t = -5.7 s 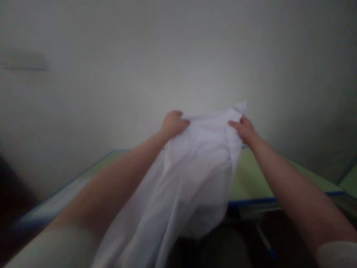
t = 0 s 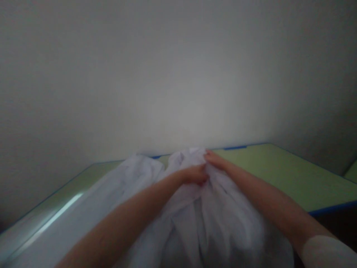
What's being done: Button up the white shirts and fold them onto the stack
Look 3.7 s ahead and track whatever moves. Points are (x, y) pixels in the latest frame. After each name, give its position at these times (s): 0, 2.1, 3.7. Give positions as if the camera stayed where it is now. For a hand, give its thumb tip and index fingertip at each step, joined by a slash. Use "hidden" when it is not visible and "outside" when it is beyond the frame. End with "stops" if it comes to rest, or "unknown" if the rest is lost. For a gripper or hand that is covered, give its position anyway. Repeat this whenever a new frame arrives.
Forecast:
left hand: (210, 177)/(211, 169) (136, 161)/(135, 158) (183, 158)/(181, 156)
right hand: (204, 155)/(202, 152) (240, 160)/(246, 166) (252, 162)/(255, 160)

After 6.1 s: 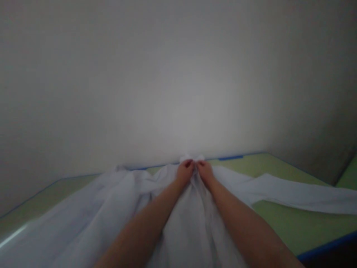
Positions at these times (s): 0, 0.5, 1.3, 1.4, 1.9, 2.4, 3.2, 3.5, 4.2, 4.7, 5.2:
right hand: (197, 163)/(195, 165) (198, 160)/(197, 163) (192, 165)/(191, 167) (192, 166)/(191, 168) (193, 165)/(191, 168) (193, 166)/(192, 165) (191, 166)/(193, 167) (192, 167)/(192, 168) (200, 168)/(200, 170) (201, 179)/(200, 170) (205, 178)/(204, 178)

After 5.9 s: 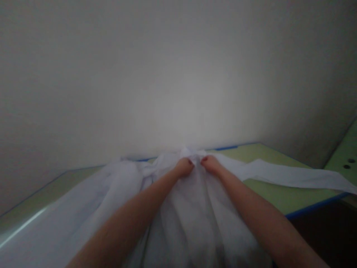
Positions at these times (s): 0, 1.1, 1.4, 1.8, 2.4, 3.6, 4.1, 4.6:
left hand: (193, 167)/(193, 170) (196, 169)/(197, 173) (196, 170)/(196, 173) (196, 167)/(196, 171) (194, 168)/(195, 172) (199, 185)/(201, 185) (191, 176)/(191, 176) (193, 175)/(192, 177)
right hand: (202, 164)/(202, 167) (196, 170)/(194, 171) (197, 169)/(194, 170) (197, 169)/(194, 169) (197, 169)/(198, 171) (206, 187)/(207, 189) (196, 171)/(198, 174) (198, 173)/(199, 176)

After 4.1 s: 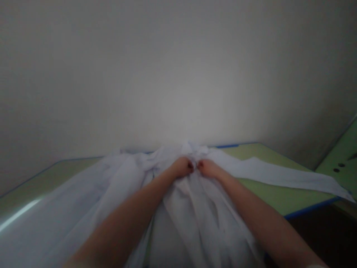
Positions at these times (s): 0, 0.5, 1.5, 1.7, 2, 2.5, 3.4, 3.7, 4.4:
left hand: (193, 171)/(193, 171) (194, 170)/(193, 172) (194, 166)/(193, 170) (194, 166)/(193, 171) (199, 164)/(195, 170) stops
right hand: (198, 166)/(199, 169) (199, 169)/(200, 171) (200, 167)/(199, 169) (198, 169)/(199, 169) (197, 167)/(198, 167) (198, 165)/(200, 168) (201, 164)/(201, 166) (204, 160)/(204, 163) (202, 164)/(202, 164)

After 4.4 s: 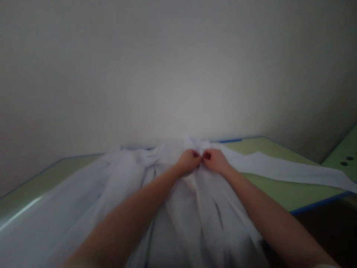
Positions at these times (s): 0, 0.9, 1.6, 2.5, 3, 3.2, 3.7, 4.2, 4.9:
left hand: (199, 159)/(199, 163) (198, 156)/(197, 160) (194, 154)/(192, 153) (198, 180)/(197, 182) (196, 176)/(196, 180) (198, 177)/(197, 180) (199, 174)/(196, 178) (198, 174)/(195, 179) (200, 173)/(197, 174)
right hand: (204, 160)/(204, 160) (200, 161)/(206, 161) (206, 180)/(209, 181) (205, 176)/(207, 177) (202, 174)/(204, 176) (203, 175)/(205, 176) (201, 174)/(205, 178) (202, 170)/(201, 178) (200, 175)/(199, 175)

